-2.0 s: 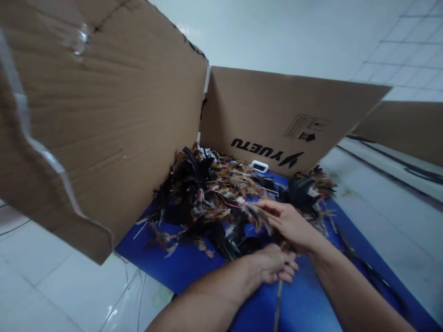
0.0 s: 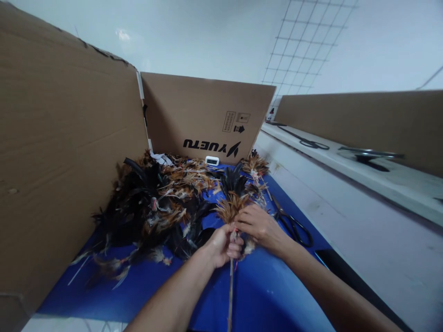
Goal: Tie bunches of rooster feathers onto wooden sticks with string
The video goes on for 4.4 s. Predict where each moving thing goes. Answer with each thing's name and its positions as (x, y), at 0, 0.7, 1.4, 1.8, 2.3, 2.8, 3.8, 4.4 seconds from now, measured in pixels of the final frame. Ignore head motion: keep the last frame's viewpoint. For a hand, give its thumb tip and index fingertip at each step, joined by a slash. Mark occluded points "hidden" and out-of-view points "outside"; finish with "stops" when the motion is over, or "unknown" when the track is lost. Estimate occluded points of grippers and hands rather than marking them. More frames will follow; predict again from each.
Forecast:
small brown feather tuft: (249, 247) (249, 247) (251, 242) (258, 238) (242, 216) (237, 215) hidden hidden
right hand: (238, 231)/(233, 229) (239, 229)/(235, 228) (248, 245)/(252, 251) (258, 237)/(262, 244) (235, 224)/(241, 216) (234, 222)/(238, 214) (251, 231)/(252, 240) (226, 221)/(226, 227)

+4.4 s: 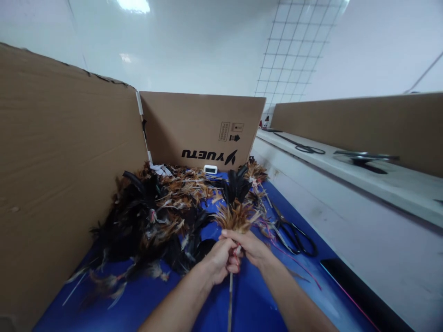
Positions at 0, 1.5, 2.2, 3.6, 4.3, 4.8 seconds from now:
wooden stick with brown and black feathers: (234, 232) (239, 239) (239, 236) (227, 231) stops
red string: (305, 269) (305, 269) (305, 269) (291, 266) (306, 228) (272, 231)
left hand: (238, 247)/(236, 251) (246, 251)/(240, 254) (246, 249)/(237, 250) (236, 236)/(227, 240) stops
right hand: (223, 231)/(224, 238) (230, 239)/(227, 246) (231, 238)/(228, 242) (297, 261)/(300, 266) (328, 228)/(317, 222) (284, 229)/(277, 230)

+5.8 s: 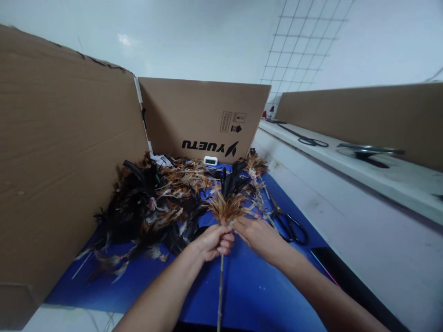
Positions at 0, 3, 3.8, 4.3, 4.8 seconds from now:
wooden stick with brown and black feathers: (225, 222) (247, 239) (270, 284) (260, 297) (262, 276)
red string: (232, 228) outside outside (279, 331) (276, 327)
left hand: (234, 230)/(225, 232) (228, 256)/(228, 248) (248, 312)/(244, 290) (240, 309)/(238, 297) (249, 311)/(245, 300)
right hand: (239, 229)/(236, 231) outside unknown

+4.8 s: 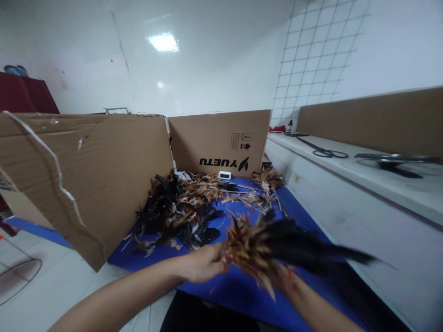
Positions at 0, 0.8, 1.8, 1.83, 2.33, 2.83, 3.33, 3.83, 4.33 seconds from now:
wooden stick with brown and black feathers: (241, 251) (224, 234) (235, 246) (234, 246) (231, 226) (239, 213) (239, 214) stops
red string: (228, 256) (227, 250) (228, 256) (227, 255) (232, 237) (239, 219) (239, 220) stops
left hand: (227, 270)/(227, 265) (227, 253)/(221, 249) (230, 269)/(227, 257) (230, 266)/(227, 255) (231, 229)/(230, 236) (239, 217)/(240, 221) (241, 217)/(241, 222) (241, 218)/(243, 225) (241, 220)/(244, 225)

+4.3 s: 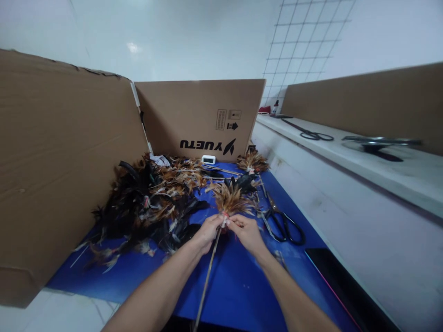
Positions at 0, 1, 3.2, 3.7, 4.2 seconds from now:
red string: (225, 219) (225, 218) hidden (228, 231) (226, 228)
white string: hidden hidden (180, 164) (194, 159) (237, 171)
right hand: (227, 221)/(227, 225) (226, 223)/(225, 227) (185, 172)/(185, 173) (208, 158)/(209, 162) (273, 157)/(273, 160)

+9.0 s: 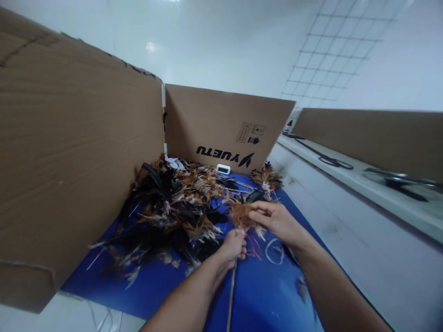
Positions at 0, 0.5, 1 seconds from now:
white string: (274, 252) (274, 252) (318, 242)
reddish-brown feather bunch: (241, 214) (257, 220) (259, 223)
right hand: (247, 214)/(245, 216) (264, 220)/(262, 220) (258, 236)/(257, 237)

